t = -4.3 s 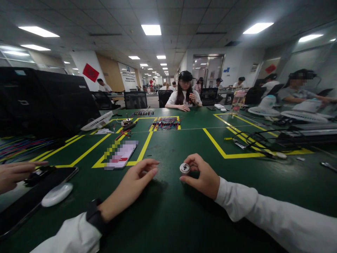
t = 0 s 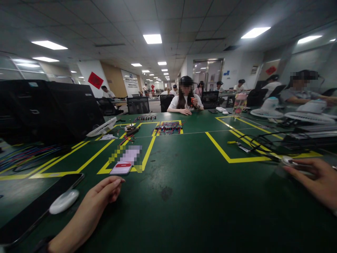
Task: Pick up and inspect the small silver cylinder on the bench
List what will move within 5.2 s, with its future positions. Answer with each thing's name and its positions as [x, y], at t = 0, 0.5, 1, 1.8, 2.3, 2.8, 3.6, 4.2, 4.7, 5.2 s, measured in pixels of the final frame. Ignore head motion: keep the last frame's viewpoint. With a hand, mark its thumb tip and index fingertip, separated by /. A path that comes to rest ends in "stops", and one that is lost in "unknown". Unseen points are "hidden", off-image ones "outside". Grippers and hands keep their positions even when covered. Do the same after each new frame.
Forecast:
small silver cylinder: [284, 166] [281, 167] [203, 173] [194, 179] [194, 177] [198, 175] [289, 169] stops
left hand: [121, 179]/[123, 181] [120, 180]/[122, 180] [121, 181]/[122, 183] [195, 171]/[197, 168] [188, 165]/[188, 166] [185, 179]/[187, 172] [114, 175]/[117, 178] [112, 176]/[118, 182] [112, 177]/[117, 182] [105, 179]/[116, 180]
right hand: [286, 169]/[293, 164] [281, 171]/[286, 161] [208, 181]/[207, 169] [195, 190]/[191, 172] [195, 188]/[192, 173] [198, 182]/[198, 168] [234, 180]/[230, 169] [267, 156]/[267, 151] [293, 160]/[296, 159] [296, 162]/[295, 159]

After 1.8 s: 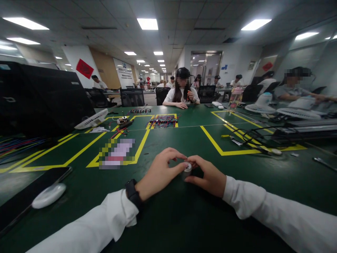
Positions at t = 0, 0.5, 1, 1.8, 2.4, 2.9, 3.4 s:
small silver cylinder: [187, 171] [187, 169] [191, 167] [276, 161] stops
left hand: [188, 163]/[190, 160] [181, 157]/[181, 158] [177, 171]/[180, 164] [103, 168]/[107, 171] [101, 169]/[108, 175] [102, 171]/[107, 175] [94, 172]/[105, 174]
right hand: [187, 182]/[184, 164] [187, 180]/[185, 165] [191, 174]/[191, 161] [226, 171]/[222, 161] [258, 148]/[258, 144] [281, 153]/[283, 152] [284, 154]/[283, 152]

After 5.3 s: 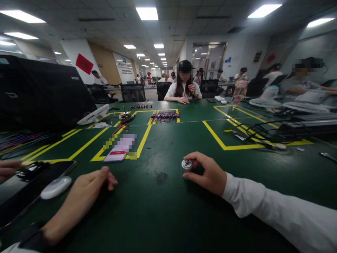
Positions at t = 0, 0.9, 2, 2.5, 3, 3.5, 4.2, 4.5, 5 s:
small silver cylinder: [186, 168] [192, 165] [284, 155] stops
right hand: [186, 177]/[185, 158] [190, 174]/[191, 162] [191, 177]/[188, 166] [188, 172]/[185, 172] [249, 139]/[247, 136] [289, 147]/[292, 145] [287, 147]/[294, 149] [288, 147]/[295, 149] [290, 146]/[296, 147]

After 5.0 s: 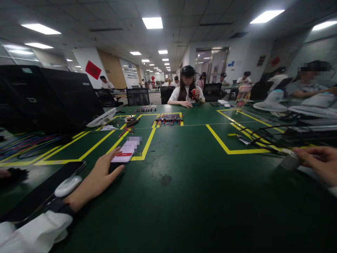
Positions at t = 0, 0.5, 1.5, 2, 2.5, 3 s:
small silver cylinder: [291, 161] [291, 161] [243, 159] [195, 173] [196, 171] [198, 173]
left hand: [123, 164]/[119, 149] [119, 161]/[114, 148] [117, 160]/[113, 148] [130, 164]/[128, 150] [197, 164]/[199, 166] [185, 178]/[190, 176]
right hand: [296, 152]/[302, 153] [298, 152]/[300, 152] [244, 164]/[249, 152] [191, 184]/[194, 166] [194, 185]/[194, 170] [199, 181]/[198, 168]

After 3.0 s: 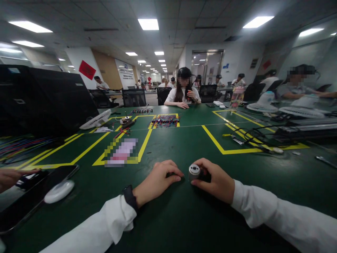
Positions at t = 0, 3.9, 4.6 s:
small silver cylinder: [194, 174] hidden [185, 174]
left hand: [181, 180]/[186, 177] [143, 165]/[145, 161] [174, 171]/[177, 163]

